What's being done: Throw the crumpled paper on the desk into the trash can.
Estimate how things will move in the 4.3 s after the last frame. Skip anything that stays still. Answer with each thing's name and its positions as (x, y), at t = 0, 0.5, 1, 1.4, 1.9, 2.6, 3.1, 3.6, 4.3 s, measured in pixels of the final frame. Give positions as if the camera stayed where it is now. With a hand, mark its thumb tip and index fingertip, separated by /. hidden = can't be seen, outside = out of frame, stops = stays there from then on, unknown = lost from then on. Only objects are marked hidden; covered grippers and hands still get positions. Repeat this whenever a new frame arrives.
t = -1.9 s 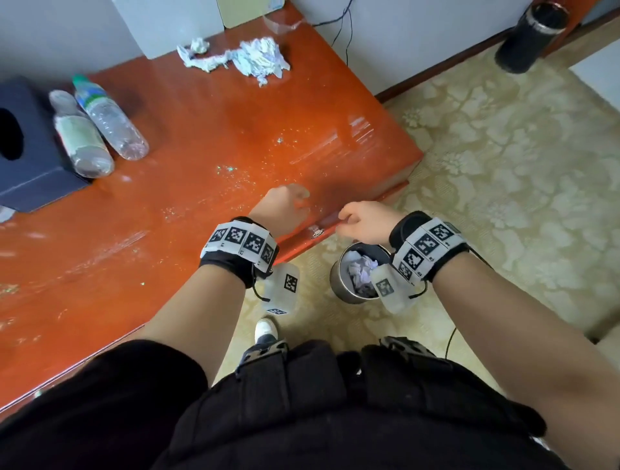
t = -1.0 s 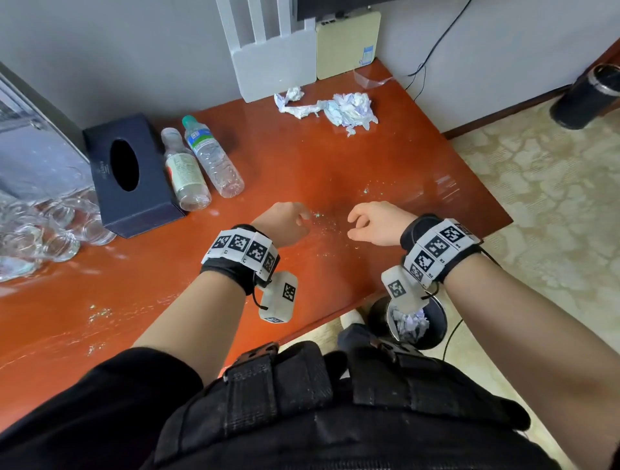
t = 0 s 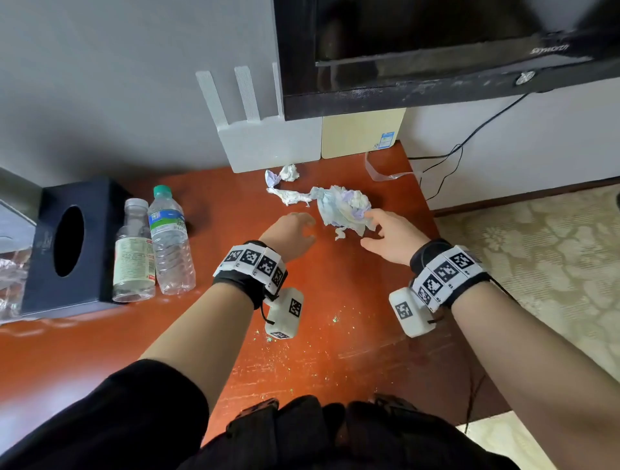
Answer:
small crumpled white tissue: (285, 187) (288, 171) (303, 187) (301, 184) (326, 191) (324, 214) (307, 239) (264, 327) outside
large crumpled white-lilac paper: (344, 208) (344, 208) (344, 208) (344, 208) (344, 206) (369, 196) (362, 217) (324, 293) (342, 430)
clear plastic strip: (382, 176) (382, 176) (372, 173) (371, 166) (376, 182) (348, 188) (337, 208) (292, 287) (300, 421)
left hand: (311, 233)/(313, 221) (303, 201)/(295, 166) (300, 190)/(300, 176) (294, 189)/(297, 183) (342, 223)/(335, 188) (305, 208)/(308, 200) (284, 233)/(285, 220) (245, 311)/(253, 290) (263, 436)/(272, 401)
right hand: (361, 238)/(363, 215) (375, 183)/(382, 162) (371, 179)/(374, 186) (352, 206)/(354, 207) (343, 223)/(345, 186) (374, 202)/(367, 188) (366, 224)/(360, 206) (325, 308)/(321, 283) (336, 466)/(330, 431)

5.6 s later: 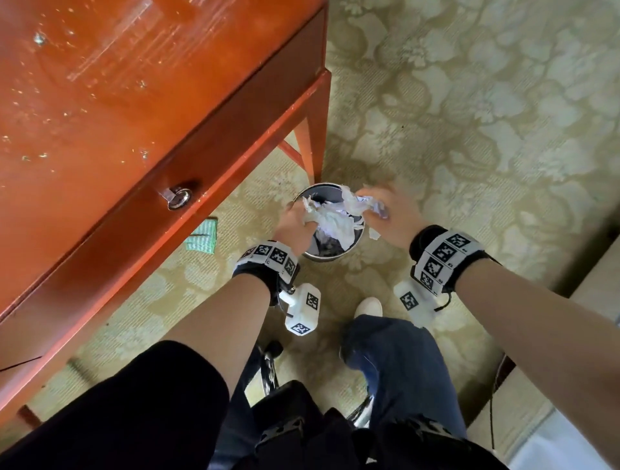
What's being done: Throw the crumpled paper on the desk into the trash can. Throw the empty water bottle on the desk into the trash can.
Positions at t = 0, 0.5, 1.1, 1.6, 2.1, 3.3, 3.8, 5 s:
small crumpled white tissue: (329, 223) (315, 237) (317, 226) (323, 219) (323, 219) hidden hidden hidden
large crumpled white-lilac paper: (360, 204) (346, 209) (335, 221) stops
left hand: (309, 222)/(303, 212) (303, 233)/(297, 222) (303, 223)/(300, 221) (334, 216)/(305, 204) (327, 216)/(317, 213) outside outside outside
right hand: (365, 211)/(355, 196) (341, 225)/(341, 216) (342, 207)/(344, 212) (349, 212)/(352, 213) (346, 201)/(348, 204) outside outside outside

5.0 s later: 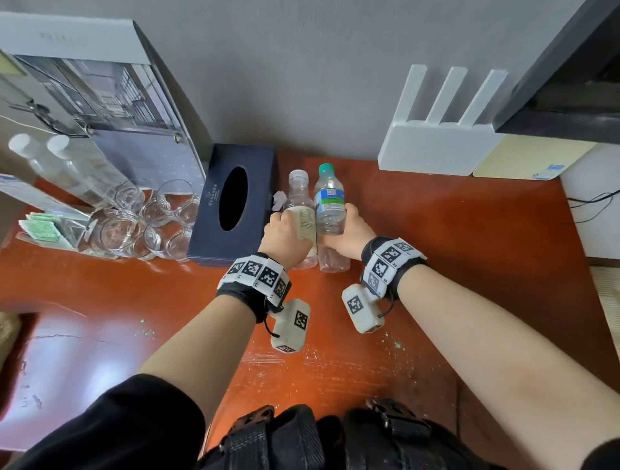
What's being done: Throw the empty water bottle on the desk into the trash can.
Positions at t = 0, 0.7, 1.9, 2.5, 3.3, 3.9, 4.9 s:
white-capped bottle with pale fruit label: (301, 219) (320, 224) (320, 231) (333, 286) (447, 402) outside outside
green-capped empty water bottle: (330, 216) (353, 215) (365, 225) (394, 298) (545, 465) outside outside
left hand: (305, 239)/(290, 218) (291, 220)/(289, 209) (334, 239)/(302, 226) (350, 305)/(314, 279) (487, 463)/(432, 401) outside outside
right hand: (316, 238)/(338, 212) (346, 240)/(362, 217) (360, 244)/(379, 227) (386, 325)/(411, 306) outside outside outside

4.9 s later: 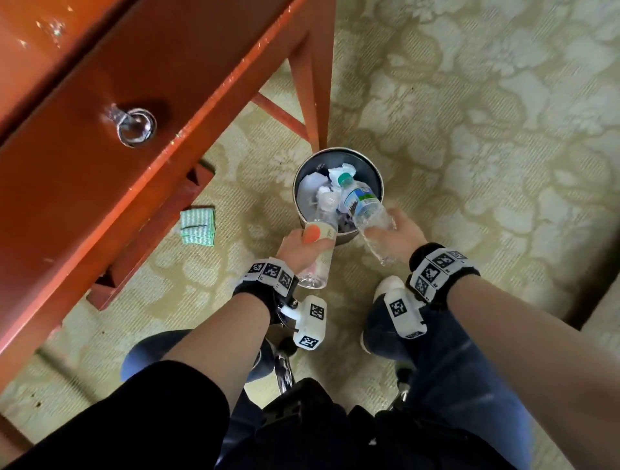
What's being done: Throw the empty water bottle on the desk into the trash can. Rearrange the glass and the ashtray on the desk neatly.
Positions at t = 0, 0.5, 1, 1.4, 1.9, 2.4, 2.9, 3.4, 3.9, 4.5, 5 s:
white-capped bottle with pale fruit label: (319, 237) (320, 206) (331, 190) (331, 190) (331, 190) (331, 190) (331, 190) hidden hidden hidden hidden
green-capped empty water bottle: (365, 214) (361, 206) (354, 187) (354, 187) (354, 187) (354, 187) (354, 187) hidden hidden hidden hidden
left hand: (332, 241)/(309, 235) (333, 193)/(316, 201) (313, 188)/(307, 192) (318, 197)/(299, 189) (307, 137)/(310, 142) outside/(187, 22) unknown
right hand: (367, 228)/(385, 211) (355, 198)/(366, 210) (364, 188)/(371, 194) (358, 179)/(367, 185) (357, 119)/(356, 128) outside unknown

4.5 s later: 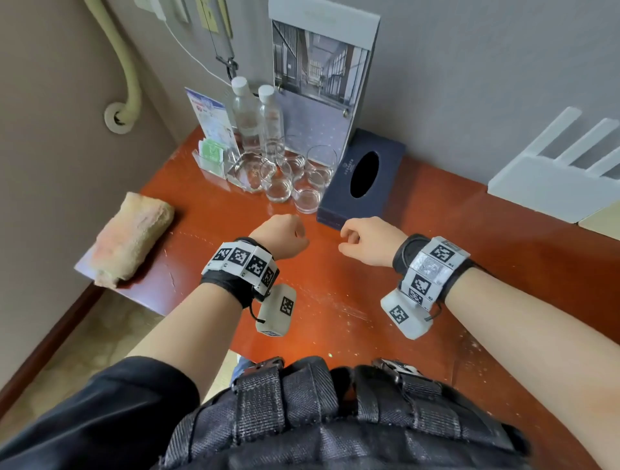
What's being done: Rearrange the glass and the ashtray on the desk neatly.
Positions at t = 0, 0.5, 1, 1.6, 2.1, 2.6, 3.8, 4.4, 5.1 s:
clear drinking glass: (277, 185) (277, 185) (277, 185) (283, 183) (278, 172) (297, 190) (485, 288) (579, 314) outside
clear drinking glass: (307, 196) (307, 196) (307, 196) (307, 194) (302, 194) (332, 215) (524, 311) (608, 346) outside
left hand: (306, 237)/(302, 233) (250, 187)/(251, 183) (279, 184)/(267, 150) (279, 193)/(272, 164) (275, 183)/(267, 152) (293, 208)/(287, 173) (502, 317)/(483, 265) (595, 345)/(580, 292) outside
right hand: (337, 243)/(340, 237) (283, 203)/(291, 199) (289, 191)/(318, 168) (286, 193)/(317, 171) (277, 198)/(306, 173) (307, 225)/(339, 193) (518, 327)/(554, 292) (609, 363)/outside outside

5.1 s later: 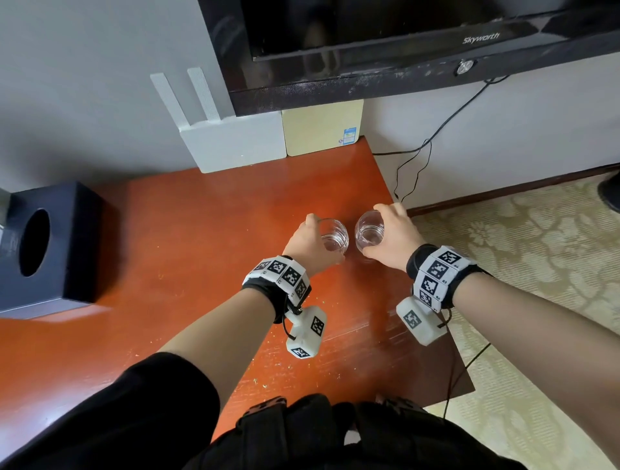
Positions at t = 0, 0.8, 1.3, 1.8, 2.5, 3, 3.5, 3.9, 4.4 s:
left hand: (343, 258)/(318, 221) (349, 254)/(325, 221) (350, 244)/(319, 209) (273, 259)/(264, 243) (129, 331)/(125, 322) outside outside outside outside
right hand: (362, 249)/(374, 207) (363, 250)/(367, 208) (359, 242)/(368, 200) (297, 244)/(290, 222) (165, 313)/(170, 297) (2, 364)/(19, 340) outside outside outside

